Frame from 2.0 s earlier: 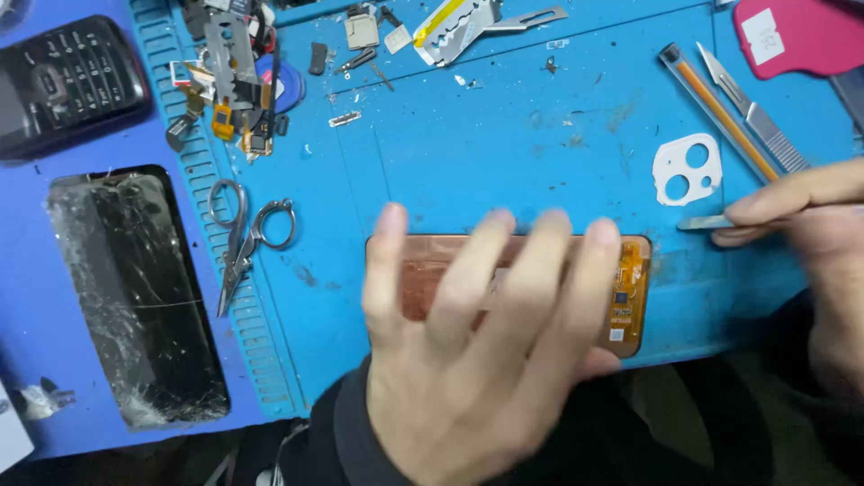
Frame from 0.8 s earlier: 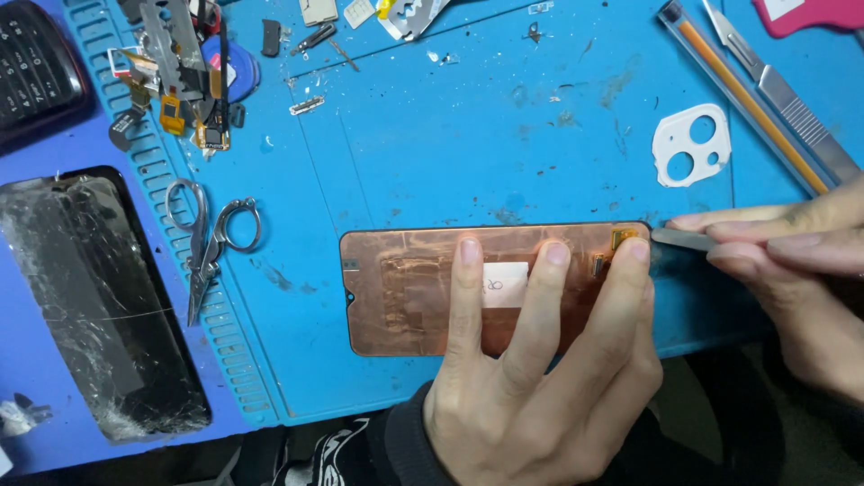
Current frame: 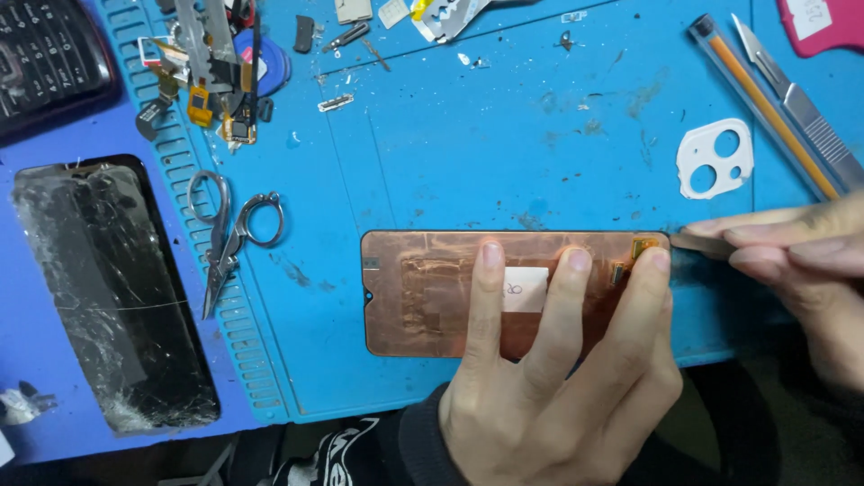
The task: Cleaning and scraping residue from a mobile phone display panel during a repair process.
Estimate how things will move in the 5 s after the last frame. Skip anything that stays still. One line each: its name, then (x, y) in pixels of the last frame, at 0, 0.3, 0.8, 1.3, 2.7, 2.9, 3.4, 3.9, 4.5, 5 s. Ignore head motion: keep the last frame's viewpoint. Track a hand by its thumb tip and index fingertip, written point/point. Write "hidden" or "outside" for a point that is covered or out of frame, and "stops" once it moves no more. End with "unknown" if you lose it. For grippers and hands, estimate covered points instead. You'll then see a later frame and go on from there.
metal-handled flat scraper blade: (728, 250) (721, 241) (726, 234) (713, 229) (729, 235) (729, 234) (723, 243) (695, 247) (696, 241) (713, 234)
left hand: (648, 338)/(638, 312) (634, 330)/(633, 306) (636, 333)/(637, 306) (641, 336)/(636, 313) (644, 337)/(641, 309) (644, 339)/(641, 311) (624, 341)/(640, 312) (634, 342)/(639, 312) (643, 332)/(643, 312) (634, 336)/(635, 317)
right hand: (737, 239)/(689, 224) (746, 233)/(717, 231) (762, 234)/(729, 228) (737, 228)/(693, 216) (752, 236)/(711, 222) (758, 232)/(707, 218) (743, 229)/(716, 231) (729, 227)/(707, 232) (723, 220)/(708, 229) (710, 226)/(736, 205)

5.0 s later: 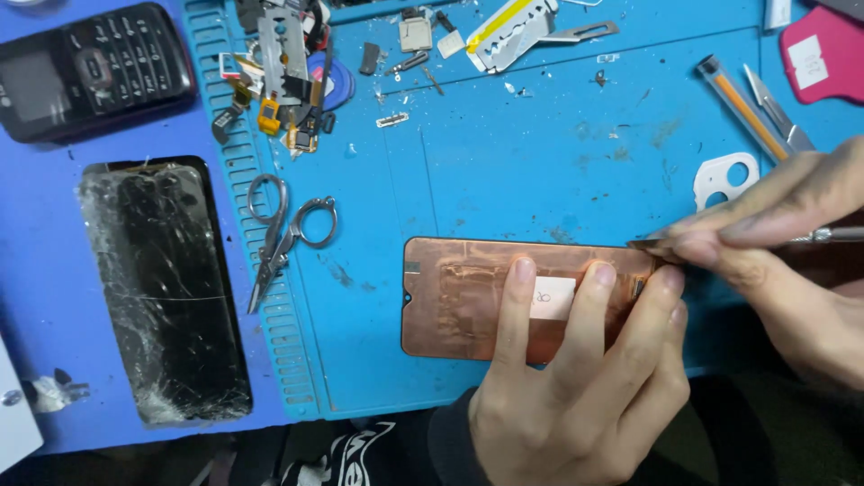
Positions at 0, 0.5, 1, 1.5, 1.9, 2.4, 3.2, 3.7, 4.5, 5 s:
copper-backed phone display panel: (541, 301) (543, 292) (505, 264) (519, 270) (533, 287) (544, 291) (547, 295) (549, 295) (555, 292) (546, 294)
metal-handled flat scraper blade: (722, 242) (804, 225) (752, 192) (779, 192) (707, 240) (692, 249) (672, 245) (669, 241) (716, 244) (708, 246)
left hand: (651, 331)/(653, 314) (672, 335)/(669, 319) (611, 284)/(628, 274) (646, 316)/(647, 267) (631, 313)/(640, 290) (638, 315)/(650, 294) (645, 329)/(644, 317) (644, 336)/(644, 322) (652, 326)/(649, 315) (642, 325)/(654, 303)
right hand: (719, 235)/(745, 216) (720, 222)/(756, 232) (676, 200)/(711, 202) (688, 196)/(737, 196) (725, 237)/(744, 232) (707, 253)/(688, 251) (707, 251)/(703, 250) (690, 239)/(661, 234) (722, 239)/(702, 242) (709, 246)/(684, 246)

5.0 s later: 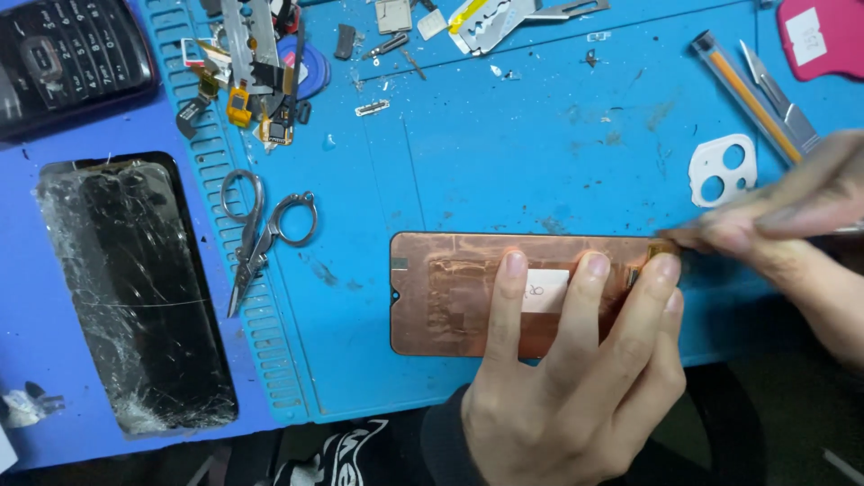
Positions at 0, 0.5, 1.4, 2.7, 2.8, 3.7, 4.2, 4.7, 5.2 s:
copper-backed phone display panel: (535, 294) (540, 294) (570, 315) (537, 301) stops
metal-handled flat scraper blade: (709, 235) (784, 209) (763, 206) (736, 255) (738, 258) (727, 251) (711, 246) (700, 246) (703, 244)
left hand: (641, 325)/(654, 301) (679, 375)/(712, 315) (606, 350)/(520, 256) (636, 331)/(648, 293) (636, 336)/(651, 293) (629, 336)/(641, 305) (628, 343)/(644, 311) stops
right hand: (709, 235)/(683, 235) (772, 220)/(746, 224) (789, 214)/(783, 217) (757, 243)/(735, 244) (754, 242)/(734, 242) (759, 236)/(736, 233) (757, 236)/(749, 232) (730, 239)/(720, 247) (739, 239)/(713, 230)

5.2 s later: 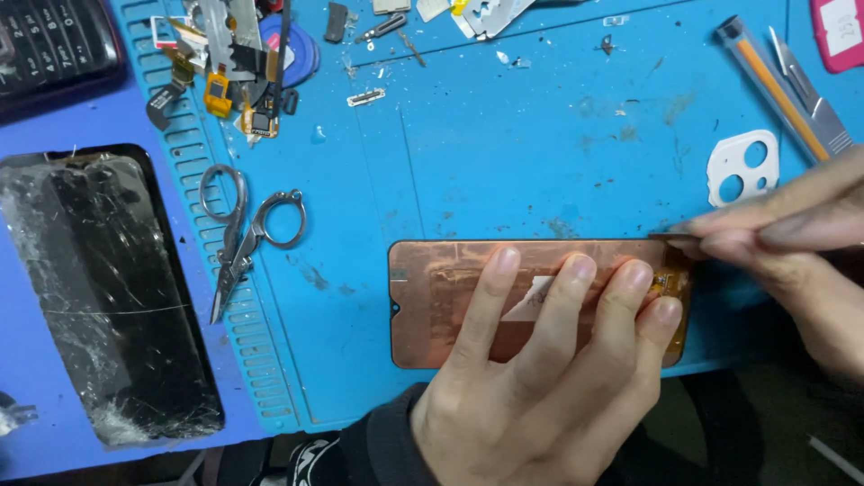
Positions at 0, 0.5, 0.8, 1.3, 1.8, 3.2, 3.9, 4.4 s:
metal-handled flat scraper blade: (702, 240) (709, 241) (761, 239) (734, 240) (713, 240) (763, 197) (682, 236) (667, 233)
left hand: (629, 352)/(649, 314) (622, 351)/(659, 304) (633, 360)/(658, 307) (637, 360)/(662, 308) (625, 351)/(648, 316) (630, 359)/(642, 325) (623, 359)/(637, 318) (618, 367)/(631, 318)
right hand: (739, 236)/(712, 226) (720, 232)/(707, 227) (746, 230)/(731, 230) (755, 225)/(737, 228) (715, 229)/(685, 224) (786, 197)/(760, 198) (705, 224)/(688, 236) (696, 223)/(684, 230)

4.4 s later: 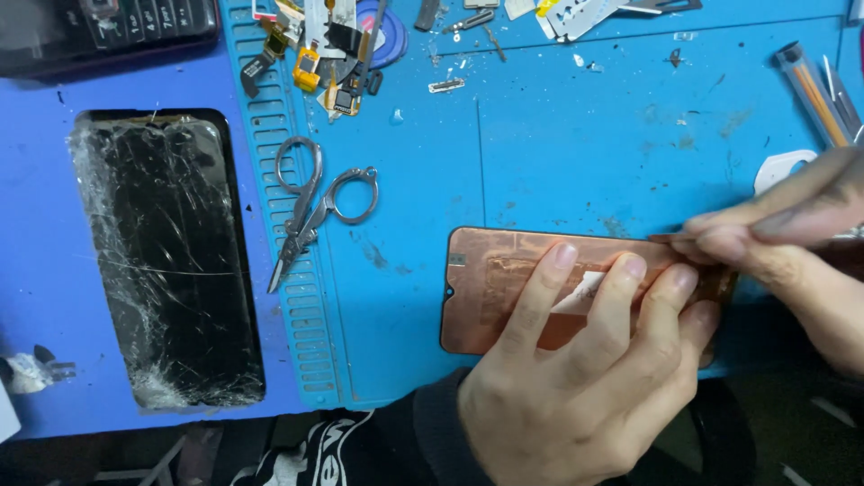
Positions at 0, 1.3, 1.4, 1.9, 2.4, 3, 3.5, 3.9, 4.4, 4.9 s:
metal-handled flat scraper blade: (699, 239) (681, 236) (684, 237) (695, 242) (695, 240) (698, 239) (792, 215) (737, 234) (715, 235) (693, 236)
left hand: (662, 357)/(676, 312) (654, 368)/(658, 318) (668, 358)/(666, 319) (671, 356)/(675, 315) (667, 357)/(671, 317) (663, 358)/(680, 310) (689, 375)/(720, 326) (605, 326)/(626, 311) (615, 313)/(601, 329) (619, 315)/(602, 334)
right hand: (730, 231)/(717, 238) (701, 230)/(689, 235) (699, 231)/(685, 240) (709, 238)/(691, 237) (706, 236)/(692, 234) (707, 233)/(695, 235) (758, 216)/(767, 216) (771, 237)/(779, 239) unknown

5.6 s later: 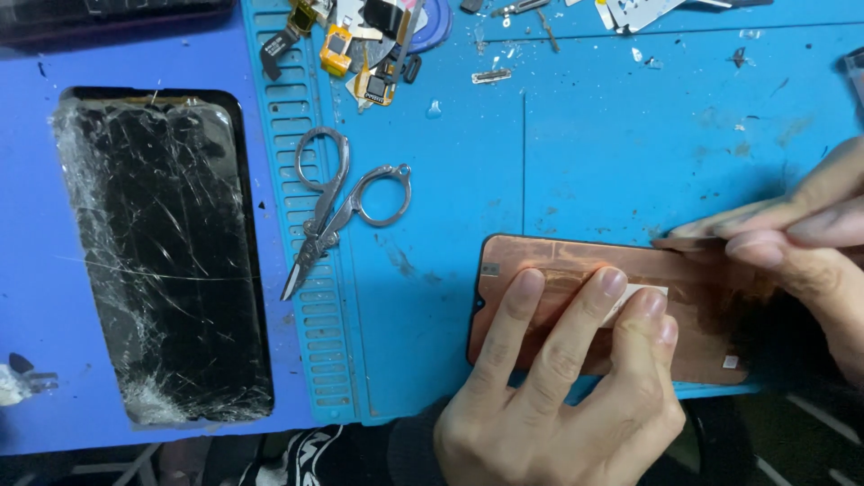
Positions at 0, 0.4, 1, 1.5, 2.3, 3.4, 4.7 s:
metal-handled flat scraper blade: (715, 246) (724, 242) (715, 246) (729, 242) (711, 246) (717, 246) (751, 232)
left hand: (635, 355)/(628, 361) (638, 346)/(629, 359) (635, 356)/(629, 361) (634, 349)/(630, 360) (625, 356)/(625, 356) (630, 351)/(628, 359) (614, 357)/(615, 358)
right hand: (754, 237)/(740, 230) (756, 232)/(742, 224) (758, 237)/(751, 228) (756, 235)/(727, 235) (747, 233)/(738, 228) (737, 237)/(713, 242) (816, 232)/(800, 238)

